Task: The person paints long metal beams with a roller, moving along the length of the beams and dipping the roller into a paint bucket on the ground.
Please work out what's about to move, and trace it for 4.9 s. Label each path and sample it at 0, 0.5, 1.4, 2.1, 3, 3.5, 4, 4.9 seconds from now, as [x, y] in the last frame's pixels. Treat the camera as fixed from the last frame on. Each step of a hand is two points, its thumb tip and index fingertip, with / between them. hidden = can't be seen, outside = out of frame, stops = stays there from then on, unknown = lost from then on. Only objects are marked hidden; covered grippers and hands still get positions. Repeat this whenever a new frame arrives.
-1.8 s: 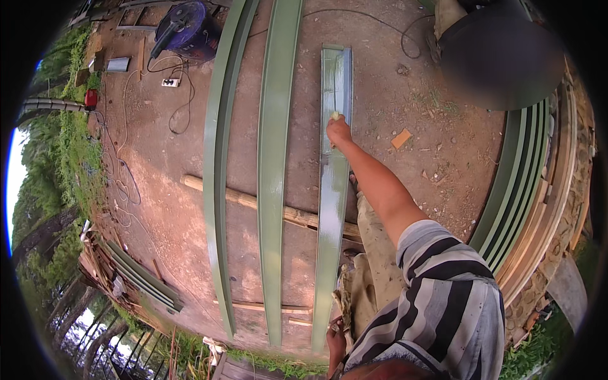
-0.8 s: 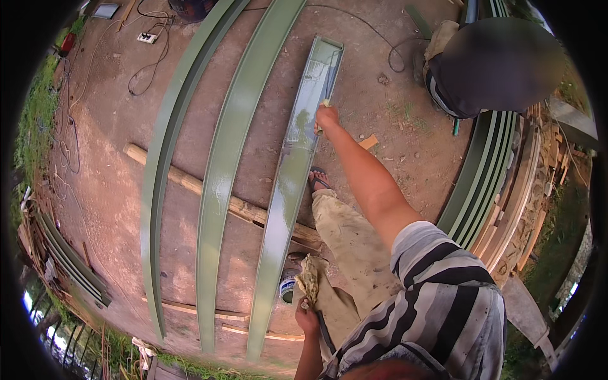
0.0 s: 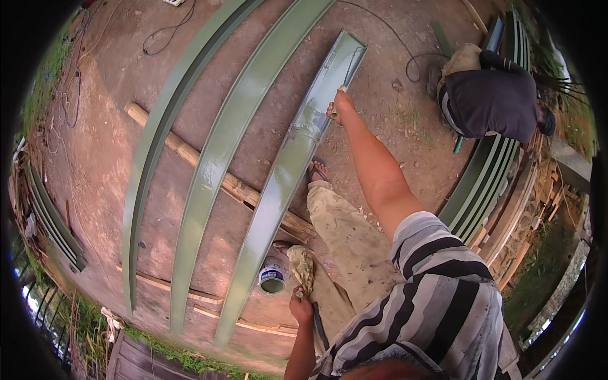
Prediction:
long-handled paint roller: [350, 72] [345, 88] [279, 220] [307, 158] [294, 183] [292, 179] [301, 174] [283, 208]
paint-stained rag: [302, 270] [304, 263] [287, 286] [300, 268] [302, 272] [288, 282] [297, 290] [295, 286]
left hand: [302, 289]/[302, 287] [306, 283]/[305, 279] [295, 300]/[293, 291] [305, 291]/[302, 283] [306, 288]/[302, 280] [291, 298]/[289, 292] [299, 305]/[297, 298] [297, 302]/[295, 294]
right hand: [341, 89]/[333, 99] [333, 110]/[327, 119] [266, 252]/[264, 256] [293, 197]/[292, 203] [284, 227]/[290, 231] [280, 216]/[279, 225] [297, 198]/[293, 212] [281, 234]/[279, 238]

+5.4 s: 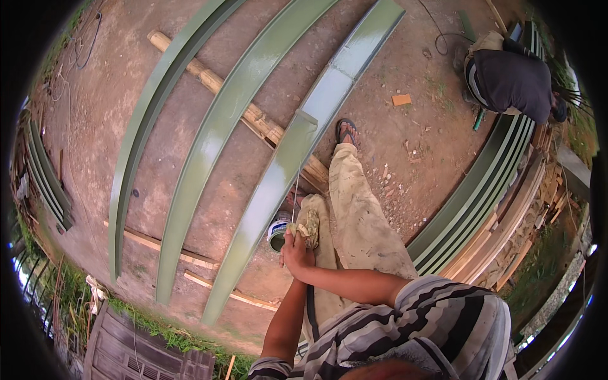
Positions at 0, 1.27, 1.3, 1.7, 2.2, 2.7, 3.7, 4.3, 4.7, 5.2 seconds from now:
long-handled paint roller: [297, 179] [382, 24] [384, 21] [384, 26] [394, 13] [416, 29] [428, 67] [422, 41] [405, 65] [407, 64]
paint-stained rag: [309, 230] [326, 211] [325, 211] [326, 213] [333, 222] stops
left hand: [304, 240]/[298, 230] [330, 237]/[324, 229] [329, 237]/[324, 229] [332, 238]/[326, 230] [338, 241]/[333, 234] [337, 241]/[331, 233] [338, 238]/[334, 234] [338, 236]/[333, 232] [337, 233]/[332, 232] [337, 238]/[333, 231]
right hand: [287, 225]/[285, 230] [369, 39]/[364, 49] [373, 33]/[368, 43] [374, 48]/[370, 61] [390, 24]/[386, 32] [414, 48]/[411, 56] [418, 102]/[427, 103] [423, 77]/[430, 80] [407, 111]/[415, 108] [411, 111]/[417, 112]

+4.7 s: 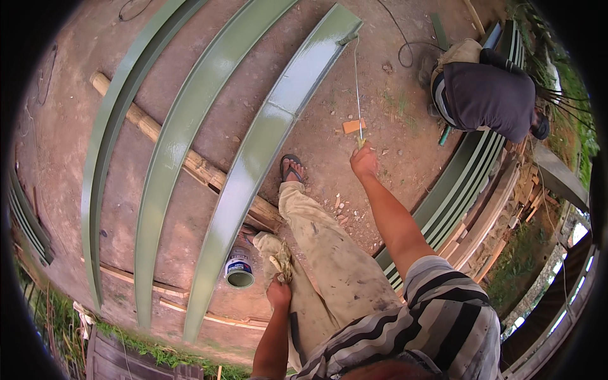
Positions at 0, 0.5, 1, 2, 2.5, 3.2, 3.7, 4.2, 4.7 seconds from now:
long-handled paint roller: [358, 93] [360, 91] [339, 68] [265, 245] [261, 289] [264, 286] [263, 288] stops
paint-stained rag: [282, 262] [282, 263] [283, 261] [273, 262] [272, 288] [291, 282] stops
left hand: [283, 277]/[280, 274] [284, 281]/[280, 273] [284, 279]/[281, 272] [283, 287]/[280, 279] [282, 299]/[279, 292] [305, 291]/[301, 286] stops
right hand: [357, 149]/[367, 143] [361, 148]/[369, 147] [344, 98]/[335, 107] [319, 273]/[325, 266] [291, 295]/[292, 284] [294, 299]/[298, 292] [303, 299]/[305, 291] [303, 312]/[307, 305] [305, 307]/[308, 301]

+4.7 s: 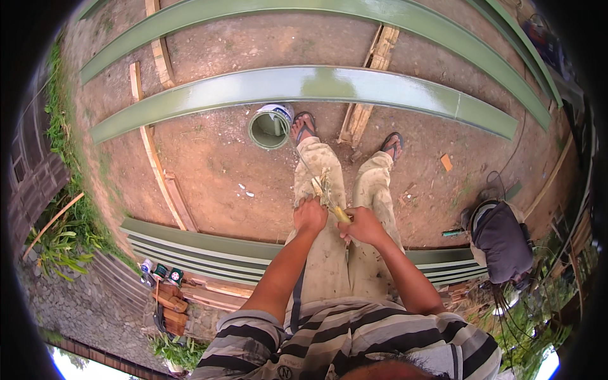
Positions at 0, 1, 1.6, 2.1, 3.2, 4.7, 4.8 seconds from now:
long-handled paint roller: [307, 169] [372, 147] [403, 128] [397, 134] [468, 161] [424, 138] [452, 143]
paint-stained rag: [320, 188] [323, 182] [370, 173] [371, 184] [369, 193] [322, 139] [325, 145]
left hand: [323, 208]/[318, 201] [322, 198]/[317, 195] [370, 197]/[362, 188] [367, 208]/[364, 202] [366, 210]/[357, 202] [312, 168]/[316, 156] [313, 166]/[317, 156]
right hand: [340, 226]/[343, 224] [414, 217]/[414, 219] [451, 156]/[451, 150] [447, 160]/[446, 153] [502, 200]/[502, 193] [383, 147]/[379, 156] [416, 148]/[409, 155]

